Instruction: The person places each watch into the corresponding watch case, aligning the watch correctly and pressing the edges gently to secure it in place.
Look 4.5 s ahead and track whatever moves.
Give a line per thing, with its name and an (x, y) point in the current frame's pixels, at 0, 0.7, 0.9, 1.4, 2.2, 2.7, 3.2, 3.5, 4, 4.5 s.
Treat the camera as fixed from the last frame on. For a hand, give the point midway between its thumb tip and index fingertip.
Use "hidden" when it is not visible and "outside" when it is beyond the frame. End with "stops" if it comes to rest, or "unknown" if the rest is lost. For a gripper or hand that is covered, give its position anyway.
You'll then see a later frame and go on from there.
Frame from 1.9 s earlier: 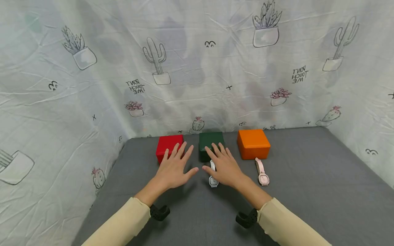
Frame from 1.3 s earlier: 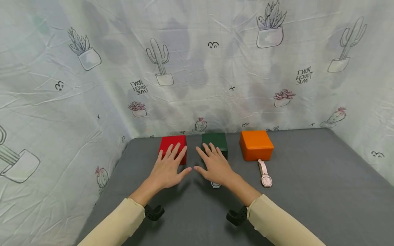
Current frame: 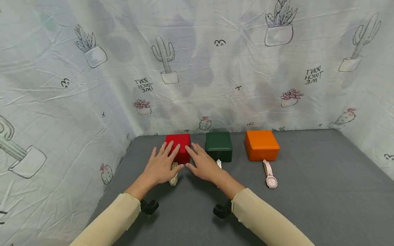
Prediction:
left hand: (178, 157) (174, 155) (173, 153) (171, 151) (171, 146) (171, 146) (171, 146) (169, 145) (169, 142) (169, 135)
right hand: (184, 157) (182, 154) (182, 153) (181, 152) (183, 149) stops

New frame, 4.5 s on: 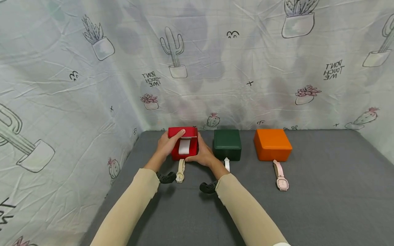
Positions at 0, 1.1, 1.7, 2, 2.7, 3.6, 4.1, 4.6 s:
white watch cushion: (184, 147) (184, 147) (184, 147) (184, 149) (184, 148) (183, 143) (176, 145) (174, 149)
left hand: (177, 131) (176, 133) (179, 147) (181, 149) (183, 149) (181, 143) (175, 144) (170, 149)
right hand: (188, 145) (189, 147) (189, 147) (189, 147) (189, 147) (190, 147) (187, 148) (186, 153)

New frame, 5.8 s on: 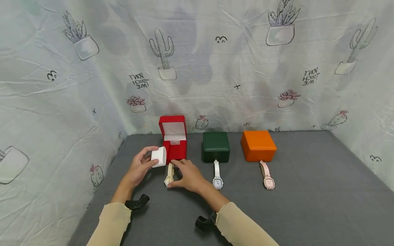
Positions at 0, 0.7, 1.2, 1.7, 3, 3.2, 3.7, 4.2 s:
white watch cushion: (159, 156) (159, 157) (159, 156) (159, 157) (170, 159) (170, 159) stops
cream and gold wristwatch: (169, 176) (169, 177) (170, 177) (170, 177) (179, 165) (179, 163) (176, 160) (179, 159)
left hand: (155, 156) (155, 155) (155, 156) (156, 156) (170, 162) (171, 162) (171, 162) (171, 159)
right hand: (166, 174) (164, 178) (164, 175) (165, 171) (180, 156) (181, 155) (177, 155) (178, 153)

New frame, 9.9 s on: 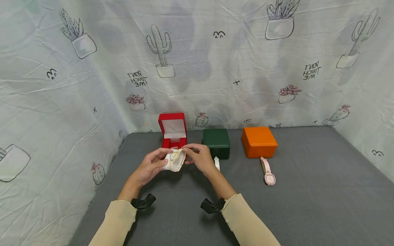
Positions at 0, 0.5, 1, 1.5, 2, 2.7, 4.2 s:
white watch cushion: (174, 160) (175, 160) (174, 152) (175, 153) (175, 152) (176, 153) (179, 156)
cream and gold wristwatch: (176, 159) (177, 159) (177, 150) (178, 150) stops

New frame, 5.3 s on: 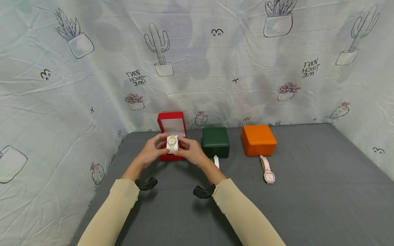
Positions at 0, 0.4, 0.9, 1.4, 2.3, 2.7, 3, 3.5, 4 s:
left hand: (167, 142) (166, 144) (165, 143) (166, 144) (167, 147) (165, 145) (155, 126) (155, 114) (162, 116)

